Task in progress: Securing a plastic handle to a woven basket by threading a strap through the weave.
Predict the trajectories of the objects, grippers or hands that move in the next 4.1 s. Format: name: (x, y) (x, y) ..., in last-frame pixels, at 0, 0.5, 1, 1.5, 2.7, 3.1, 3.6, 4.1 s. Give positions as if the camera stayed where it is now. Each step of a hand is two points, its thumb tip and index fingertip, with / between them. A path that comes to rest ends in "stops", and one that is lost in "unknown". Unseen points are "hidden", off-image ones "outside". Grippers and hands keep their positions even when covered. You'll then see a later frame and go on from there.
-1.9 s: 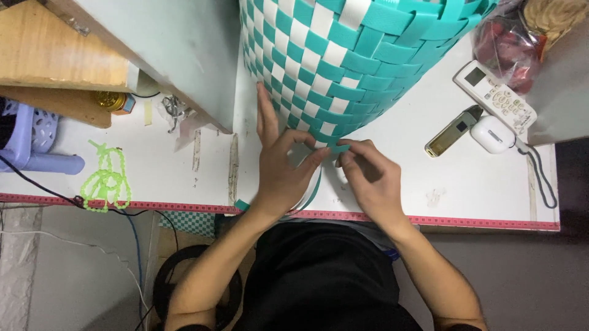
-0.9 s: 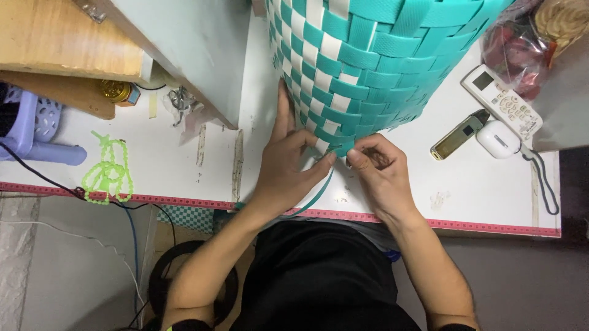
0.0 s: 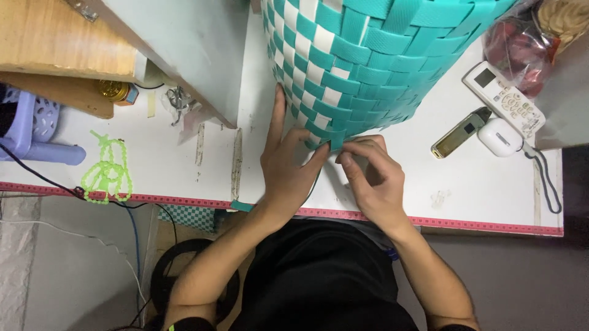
teal and white woven basket: (364, 57) (369, 57) (386, 58) (407, 64) (401, 60) (393, 62) (396, 61) (391, 51)
teal plastic strap: (311, 188) (305, 160) (310, 147) (247, 199) (243, 151) (246, 150) (256, 153) (253, 119)
left hand: (327, 144)/(317, 148) (326, 146)/(310, 144) (325, 143)/(309, 139) (324, 144)/(317, 137) (326, 147)/(313, 126) (320, 139)/(315, 149) (325, 160)/(333, 153) (314, 124)/(337, 139)
right hand: (343, 158)/(340, 147) (355, 154)/(350, 141) (351, 157)/(343, 142) (457, 106)/(531, 60) (465, 95)/(506, 62) (470, 104)/(484, 69) (477, 96)/(496, 59) (502, 50)/(526, 25)

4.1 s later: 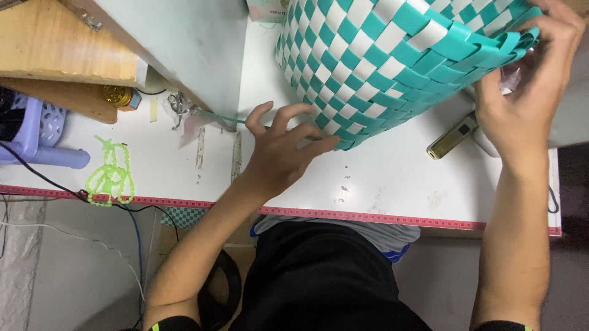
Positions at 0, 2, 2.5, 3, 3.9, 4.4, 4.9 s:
teal and white woven basket: (387, 57) (395, 45) (399, 42) (390, 42) (440, 49) (429, 49) (426, 45)
teal plastic strap: (253, 123) (385, 110) (385, 99) (378, 103) (425, 148) (396, 183) (417, 197)
left hand: (313, 128)/(335, 142) (378, 102)/(373, 102) (378, 89)/(371, 94) (367, 92)/(358, 98) (416, 90)/(422, 89) (430, 111)/(502, 95) (420, 99)/(438, 87)

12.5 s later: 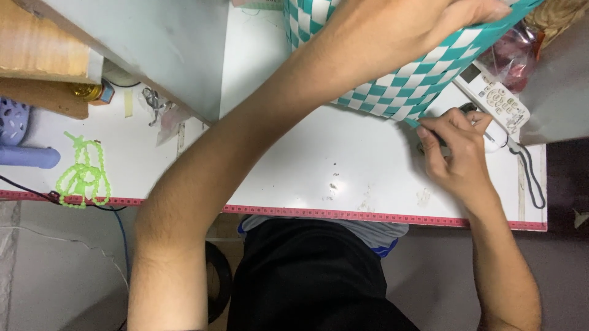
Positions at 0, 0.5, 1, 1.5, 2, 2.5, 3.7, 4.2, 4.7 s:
teal and white woven basket: hidden hidden (399, 49) (388, 53) (391, 51) (383, 50) (377, 47) hidden hidden
teal plastic strap: (414, 124) (407, 120) (409, 116) (420, 135) (420, 117) (419, 130) (426, 112) (424, 103) hidden
right hand: (424, 131)/(416, 131) (413, 122)/(407, 127) (416, 118)/(409, 129) (409, 126)/(420, 132) (418, 122)/(413, 134) (404, 124)/(416, 124) (429, 119)/(425, 128) (421, 107)/(417, 120) (403, 108)/(412, 124)

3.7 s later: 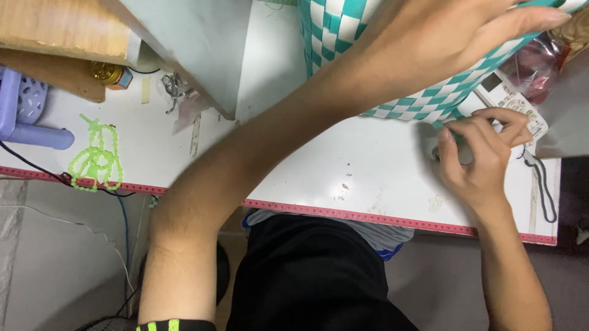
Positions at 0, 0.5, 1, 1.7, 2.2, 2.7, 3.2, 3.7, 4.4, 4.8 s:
teal and white woven basket: (414, 51) hidden hidden (409, 51) (412, 42) (406, 45) (402, 43) (395, 40) (403, 42) (407, 43)
teal plastic strap: (446, 120) (445, 110) hidden hidden (432, 129) (430, 132) (327, 104) (320, 105) (311, 95) (312, 97)
right hand: (450, 126)/(444, 135) (441, 114)/(436, 127) (423, 114)/(430, 131) (423, 116)/(448, 131) (421, 53)/(459, 5) (416, 39)/(452, 10) (413, 29)/(443, 18) (421, 25)/(444, 23) unknown

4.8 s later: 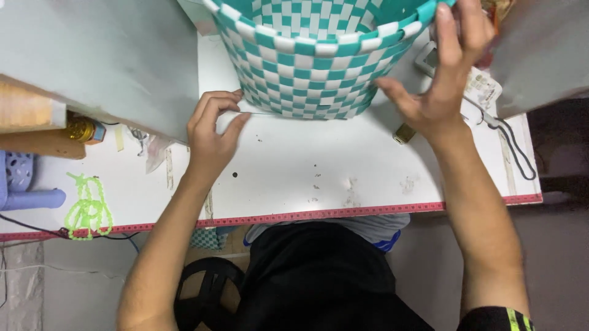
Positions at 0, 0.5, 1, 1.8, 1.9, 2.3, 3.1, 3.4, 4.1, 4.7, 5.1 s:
teal and white woven basket: (318, 48) (327, 49) (325, 47) (319, 47) (320, 47) (315, 44) (328, 42) (334, 40) (335, 40) (333, 46) (343, 55)
teal plastic strap: (258, 113) (277, 135) (289, 143) (312, 119) (313, 119) (302, 115) (279, 121) (281, 119) (282, 115) (280, 122) (276, 126)
left hand: (247, 109)/(238, 110) (275, 142)/(278, 138) (279, 128)/(264, 126) (320, 79)/(213, 29) (320, 79)/(214, 29) (317, 78)/(212, 29) (266, 122)/(263, 117) (273, 123)/(268, 114) (269, 122)/(267, 108) (271, 116)/(262, 113) (267, 119)/(256, 117)
right hand: (383, 76)/(453, 4) (294, 144)/(286, 133) (295, 148)/(307, 148) (315, 125)/(326, 130) (315, 122)/(324, 128) (306, 113)/(316, 120) (297, 114)/(309, 123) (296, 113)/(307, 123) (300, 116)/(299, 121) (293, 124)/(288, 123) (392, 106)/(391, 104)

